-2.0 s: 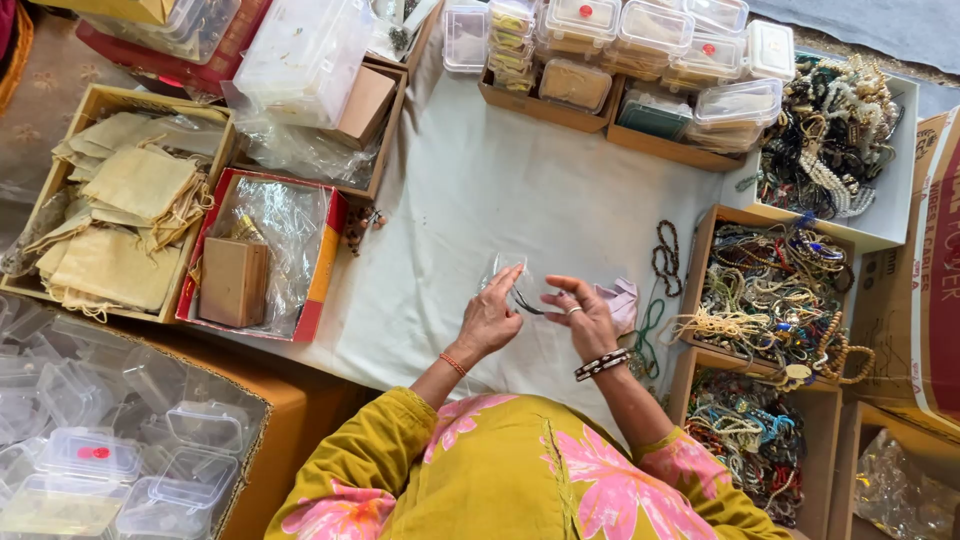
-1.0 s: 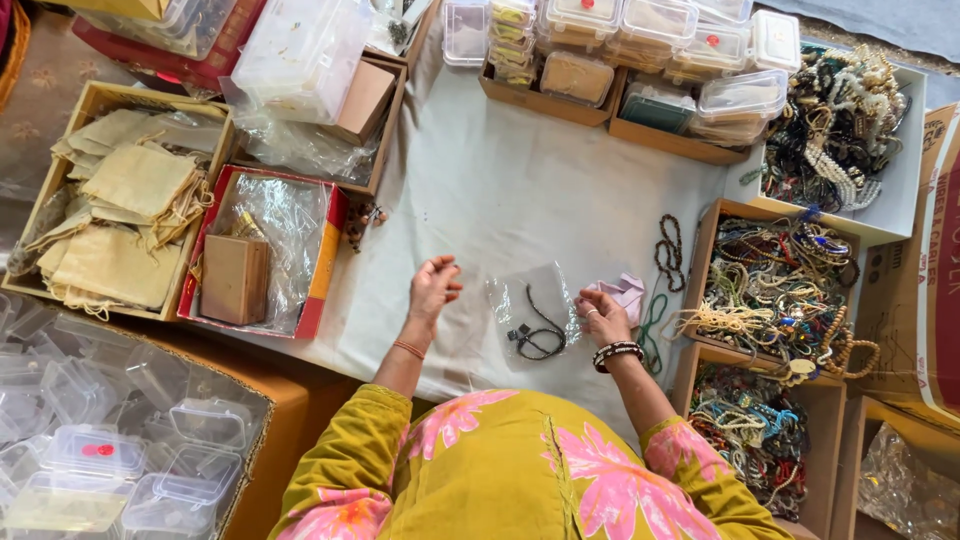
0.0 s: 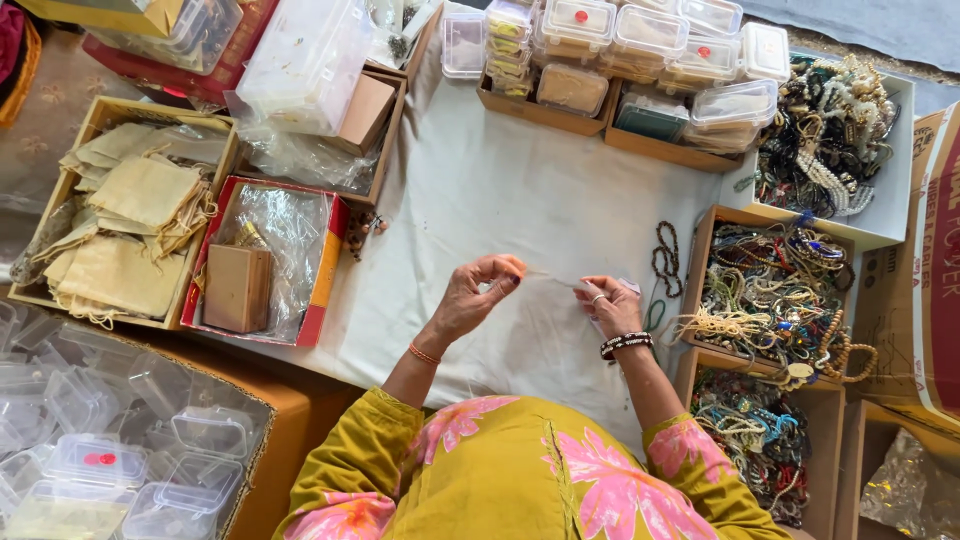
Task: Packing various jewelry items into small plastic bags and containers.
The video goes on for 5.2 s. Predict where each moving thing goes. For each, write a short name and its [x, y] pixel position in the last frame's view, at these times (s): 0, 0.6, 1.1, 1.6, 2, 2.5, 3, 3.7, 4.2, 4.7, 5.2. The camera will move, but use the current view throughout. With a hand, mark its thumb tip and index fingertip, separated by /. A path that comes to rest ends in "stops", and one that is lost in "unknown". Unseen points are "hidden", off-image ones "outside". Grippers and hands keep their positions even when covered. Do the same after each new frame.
clear plastic bag with dark bead necklace: [547, 285] [487, 299] [490, 304] [493, 308] [525, 284] [534, 303] [537, 296] [525, 297] [524, 309] [529, 323] [528, 325]
left hand: [516, 279]/[515, 279] [443, 277]/[435, 266] [485, 270]/[493, 248] [491, 288]/[494, 280] [516, 294]/[513, 289] [520, 284]/[519, 279] [508, 305]/[517, 304] [506, 285]/[501, 268] [496, 287]/[501, 285] [495, 329]/[499, 329] [494, 327]/[504, 314]
right hand: [589, 284]/[582, 282] [581, 300]/[572, 303] [573, 308]/[565, 307] [573, 308]/[564, 306] [562, 315]/[558, 286] [566, 292]/[555, 288] [577, 287]/[567, 280] [558, 290]/[562, 275] [561, 293]/[561, 283] [569, 327]/[566, 322] [564, 342]/[554, 327]

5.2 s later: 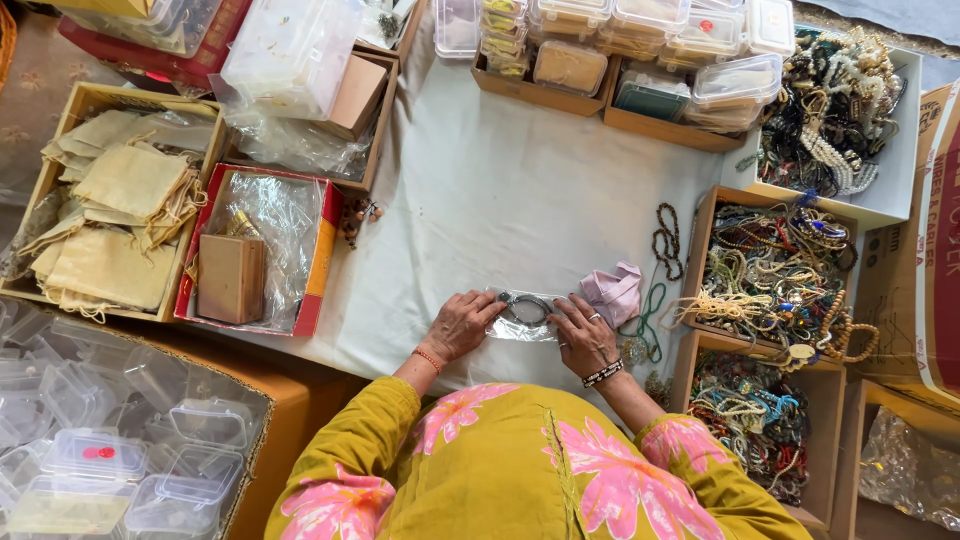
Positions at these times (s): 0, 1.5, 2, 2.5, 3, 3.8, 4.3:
clear plastic bag with dark bead necklace: [525, 315] [528, 304] [526, 312] [526, 318] [525, 320] [524, 289] [528, 299]
left hand: [491, 318]/[500, 304] [491, 284]/[499, 283] [496, 299]/[492, 296] [501, 305]/[503, 300] [499, 309]/[505, 293] [496, 266]/[495, 247] [502, 281]/[506, 275]
right hand: [561, 331]/[551, 316] [567, 300]/[560, 288] [558, 321]/[555, 313] [555, 314]/[557, 302] [555, 315]/[558, 310] [543, 312]/[531, 303] [551, 314]/[530, 307]

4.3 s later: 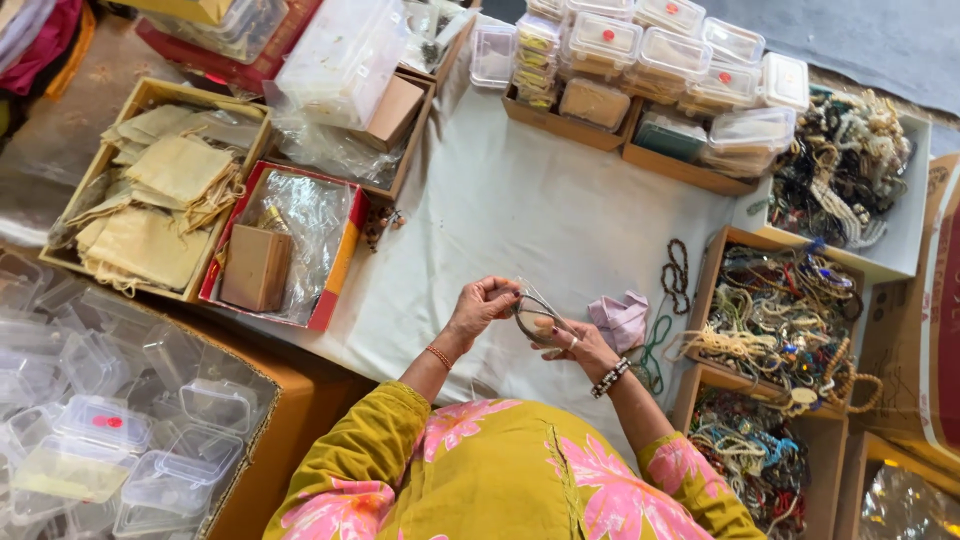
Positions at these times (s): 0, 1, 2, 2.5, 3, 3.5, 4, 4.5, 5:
clear plastic bag with dark bead necklace: [537, 315] [530, 331] [547, 336] [556, 339] [550, 333] [543, 335] [549, 335] [547, 327] [539, 336]
beige drawstring cloth pouch: hidden hidden [149, 134] [456, 270] [460, 274] [469, 264] [474, 258] [494, 280] [498, 281]
left hand: [513, 295]/[517, 290] [356, 218]/[361, 210] [161, 141]/[170, 151] [432, 273]/[432, 272] [435, 272]/[445, 241] [463, 244]/[471, 226] [491, 288]/[491, 276] [514, 310]/[521, 297] [513, 304]/[515, 288]
right hand: [558, 331]/[538, 323] [531, 332]/[524, 323] [548, 337]/[544, 331] [555, 340]/[554, 333] [550, 335]/[547, 328] [545, 337]/[542, 330] [548, 339]/[546, 329] [554, 327]/[548, 320] [543, 334]/[535, 325]

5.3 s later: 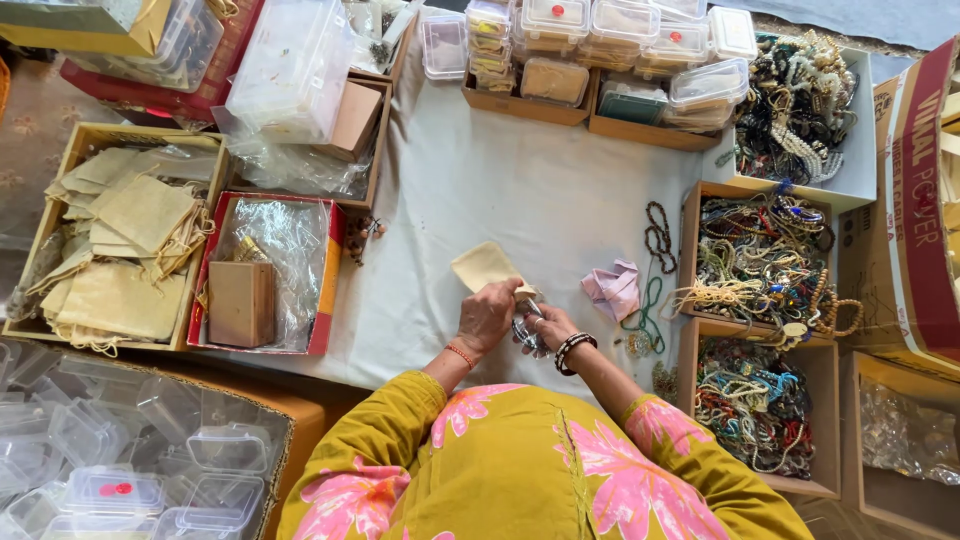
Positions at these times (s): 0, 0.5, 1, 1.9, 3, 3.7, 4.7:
clear plastic bag with dark bead necklace: [528, 330] [542, 317] [542, 318] [561, 305] [567, 303] [559, 303] hidden
beige drawstring cloth pouch: [490, 272] [507, 271] [511, 279] [528, 277] [543, 279] [524, 279] [542, 305]
left hand: [510, 296]/[518, 282] [520, 304]/[526, 292] [528, 305]/[537, 294] [540, 297]/[549, 280] [539, 300]/[547, 280] [534, 307]/[526, 311] [516, 298]/[509, 299]
right hand: [526, 316]/[519, 316] [543, 300]/[533, 296] [534, 313]/[532, 306] [563, 307]/[568, 284] [581, 298]/[581, 282] [563, 303]/[564, 282] [581, 317]/[579, 310]

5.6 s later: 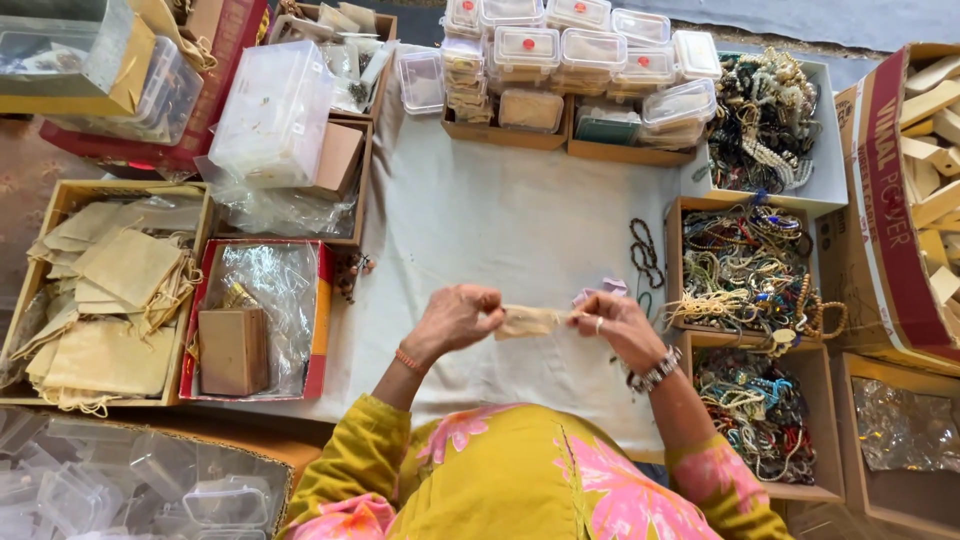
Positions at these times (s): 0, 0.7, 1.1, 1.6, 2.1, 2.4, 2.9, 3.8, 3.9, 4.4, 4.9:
beige drawstring cloth pouch: [528, 321] [513, 304] [513, 303] [514, 297] [531, 319] [536, 335] [537, 335] [503, 297] stops
left hand: [500, 311]/[492, 313] [522, 324]/[527, 288] [525, 351]/[530, 309] [513, 322]/[515, 320] [523, 325]/[525, 319] [523, 337]/[522, 326] [524, 337]/[529, 328] [520, 331]/[518, 303] [527, 334]/[526, 295] [518, 343]/[517, 308] [461, 358]/[446, 328]
right hand: [580, 320]/[578, 320] [573, 340]/[576, 337] [575, 340]/[578, 334] [538, 330]/[545, 304] [534, 333]/[541, 316] [545, 333]/[555, 328] [556, 332]/[553, 325] [564, 339]/[567, 333] [572, 325]/[574, 306] [573, 332]/[578, 300] [574, 324]/[578, 292]

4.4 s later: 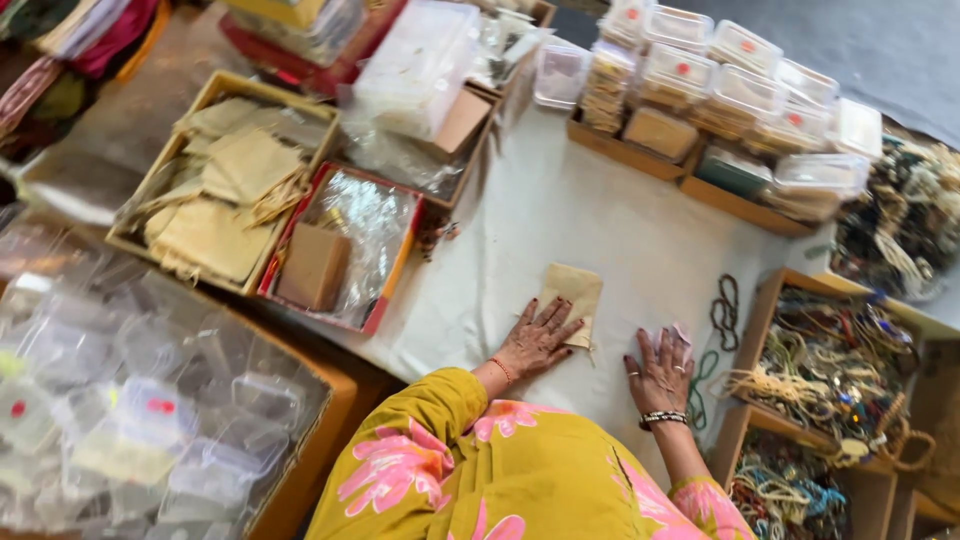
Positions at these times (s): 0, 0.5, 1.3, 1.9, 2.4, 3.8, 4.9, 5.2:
beige drawstring cloth pouch: [570, 303] [570, 303] [570, 303] [570, 303] [570, 303] [570, 303] [610, 339] [576, 337]
clear hinged plastic box with red sticker: [156, 411] [156, 411] [156, 411] [158, 394] [92, 335] [550, 309] [537, 276] [535, 265]
left hand: [569, 352]/[581, 317] [511, 346]/[507, 313] [405, 323]/[388, 300] [177, 392]/[84, 437] [117, 328]/[22, 360] [529, 290]/[526, 295] [522, 274]/[512, 240] [525, 286]/[527, 256]
right hand: [627, 360]/[643, 331] [630, 352]/[645, 323] [635, 356]/[647, 324] [638, 359]/[651, 329] [634, 366]/[648, 336] [599, 320]/[599, 311] [627, 342]/[635, 339] [602, 336]/[608, 330]

